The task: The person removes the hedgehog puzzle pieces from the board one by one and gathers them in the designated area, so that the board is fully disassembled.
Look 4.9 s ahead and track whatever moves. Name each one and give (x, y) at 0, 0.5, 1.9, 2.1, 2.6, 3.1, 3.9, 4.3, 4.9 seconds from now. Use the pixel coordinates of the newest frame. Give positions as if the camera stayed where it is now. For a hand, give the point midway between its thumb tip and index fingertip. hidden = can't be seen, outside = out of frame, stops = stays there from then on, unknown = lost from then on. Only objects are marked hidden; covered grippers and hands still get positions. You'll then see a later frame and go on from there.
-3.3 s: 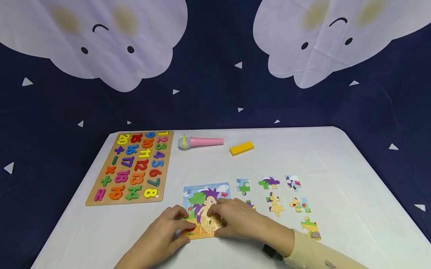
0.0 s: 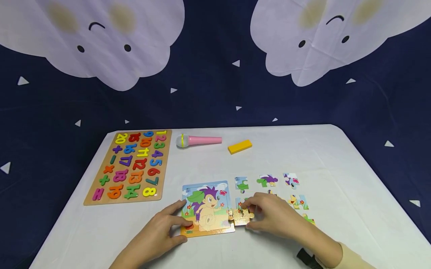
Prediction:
tan hedgehog-feet puzzle piece: (240, 217) (263, 218) (279, 226) stops
right hand: (246, 220) (267, 223) (282, 229) (282, 229) (269, 219) (238, 212) (212, 218) (204, 220) (199, 222)

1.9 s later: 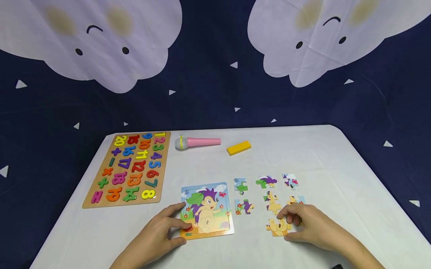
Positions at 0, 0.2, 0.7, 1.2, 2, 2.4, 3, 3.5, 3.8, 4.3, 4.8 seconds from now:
left hand: (190, 238) (190, 238) (190, 230) (189, 221) stops
right hand: (282, 231) (282, 231) (268, 220) (237, 213) (211, 220) (203, 222) (198, 224) (196, 223) (195, 221) (196, 223) (195, 220)

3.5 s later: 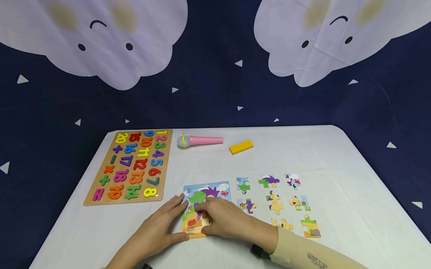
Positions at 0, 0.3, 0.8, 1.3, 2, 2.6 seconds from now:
corner puzzle piece with red fruit: (193, 223) (193, 223) (192, 223) (191, 223) (203, 218) (229, 219)
right hand: (198, 222) (198, 220) (198, 222) (197, 219) (207, 215) (233, 218)

